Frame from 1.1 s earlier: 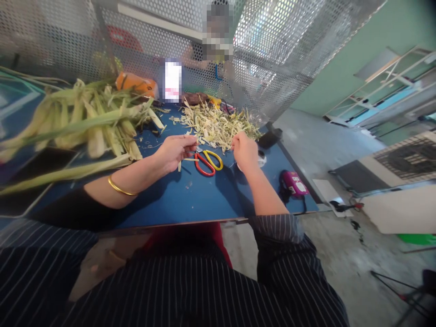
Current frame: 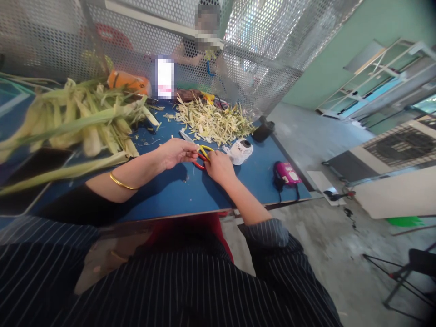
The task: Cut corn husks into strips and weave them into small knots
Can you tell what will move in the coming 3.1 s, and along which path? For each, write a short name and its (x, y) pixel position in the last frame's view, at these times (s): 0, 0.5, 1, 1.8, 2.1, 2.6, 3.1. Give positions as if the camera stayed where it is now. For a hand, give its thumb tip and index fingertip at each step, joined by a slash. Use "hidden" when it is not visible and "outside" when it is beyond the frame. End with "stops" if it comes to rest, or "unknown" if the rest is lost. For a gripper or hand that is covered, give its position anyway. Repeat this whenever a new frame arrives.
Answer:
scissors with red and yellow handles: (200, 153) (223, 178) (243, 181) (242, 182) (239, 171) (224, 169) (220, 179)
small cross-shaped corn husk knot: hidden (196, 149) (196, 149) (196, 148) (196, 148) (198, 144) (181, 144)
left hand: (198, 149)/(200, 149) (199, 149)/(198, 150) (200, 148)/(197, 150) (199, 147)/(197, 149) (199, 148)/(197, 149) (201, 141)/(200, 142) (188, 136)/(184, 138)
right hand: (209, 162)/(209, 159) (228, 189)/(225, 173) (242, 172)/(234, 179) (241, 171)/(235, 180) (237, 161)/(232, 171) (222, 172)/(226, 167) (187, 140)/(189, 136)

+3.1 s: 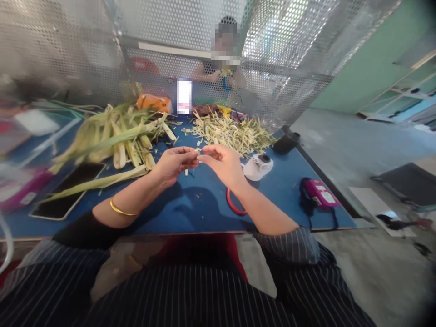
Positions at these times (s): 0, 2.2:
left hand: (201, 153)/(197, 155) (197, 164)/(195, 165)
right hand: (200, 158)/(202, 152) (215, 157)/(213, 158)

